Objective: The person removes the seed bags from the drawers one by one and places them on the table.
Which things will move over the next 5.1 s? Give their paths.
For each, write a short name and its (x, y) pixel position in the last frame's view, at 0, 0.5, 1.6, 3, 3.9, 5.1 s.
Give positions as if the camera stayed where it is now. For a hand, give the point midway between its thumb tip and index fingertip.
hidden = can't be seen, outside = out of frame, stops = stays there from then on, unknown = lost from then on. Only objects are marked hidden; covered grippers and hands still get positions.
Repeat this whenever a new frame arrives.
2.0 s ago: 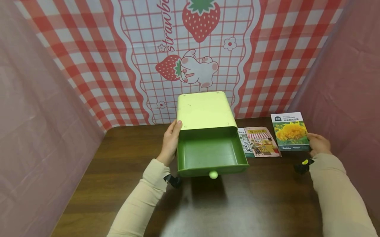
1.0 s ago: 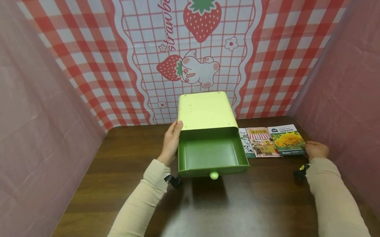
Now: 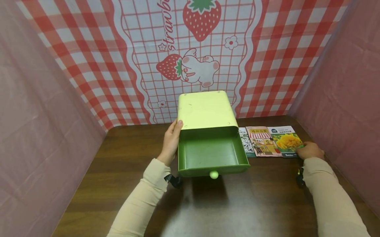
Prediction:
green drawer with round knob: (213, 154) (213, 154) (213, 154) (212, 155) (212, 152) (209, 136)
right hand: (304, 147) (299, 139) (242, 137) (217, 177) (215, 167) (209, 140)

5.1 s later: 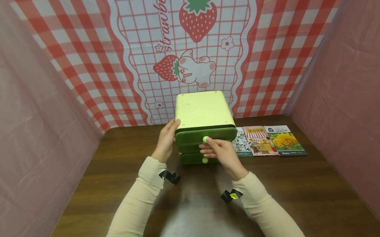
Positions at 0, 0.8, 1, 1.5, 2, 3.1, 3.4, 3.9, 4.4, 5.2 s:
green drawer with round knob: (195, 150) (195, 150) (195, 150) (202, 146) (202, 146) (207, 153) (209, 159) (210, 167) stops
right hand: (207, 140) (208, 137) (211, 141) (208, 149) (207, 148) (208, 160) (210, 169) (214, 184) (212, 191) (212, 205)

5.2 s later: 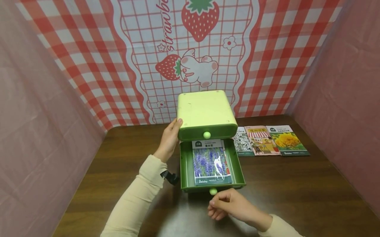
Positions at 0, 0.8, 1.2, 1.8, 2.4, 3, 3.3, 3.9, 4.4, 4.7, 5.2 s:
purple lavender seed packet: (211, 163) (211, 163) (211, 163) (205, 163) (204, 164) (199, 165) (200, 164) (199, 165) (200, 164) (203, 162) (217, 166)
right hand: (213, 204) (225, 151) (214, 153) (208, 163) (211, 161) (209, 163) (210, 158) (216, 152) (214, 157) (217, 155) (230, 159)

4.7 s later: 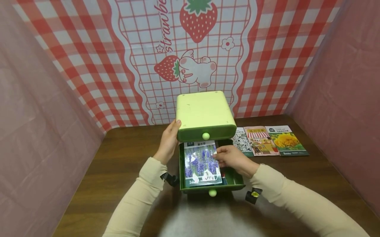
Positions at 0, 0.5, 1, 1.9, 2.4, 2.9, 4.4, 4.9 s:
purple lavender seed packet: (202, 163) (216, 167) (248, 166) (254, 174) (252, 177) (251, 177) (244, 189) (244, 189)
red flower seed packet: (223, 175) (223, 175) (223, 175) (223, 175) (223, 175) (223, 175) (223, 175) (204, 165)
right hand: (216, 156) (229, 159) (260, 159) (265, 170) (262, 174) (262, 175) (221, 150) (213, 158)

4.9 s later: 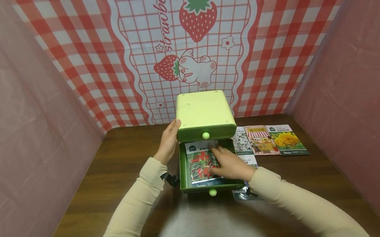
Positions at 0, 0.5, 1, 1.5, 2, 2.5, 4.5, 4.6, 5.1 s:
red flower seed packet: (204, 165) (201, 165) (199, 166) (199, 165) (199, 165) (202, 164) (282, 163) (282, 166) (278, 173)
right hand: (213, 158) (211, 160) (214, 155) (216, 153) (215, 158) (216, 155) (294, 160) (295, 162) (293, 167)

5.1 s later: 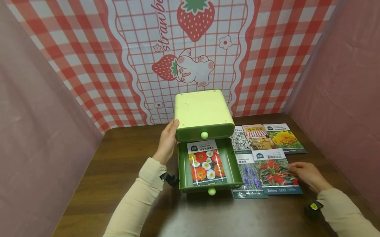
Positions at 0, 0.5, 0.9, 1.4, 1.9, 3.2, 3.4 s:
right hand: (290, 166) (289, 169) (290, 169) (290, 168) (280, 143) (210, 157) (210, 159)

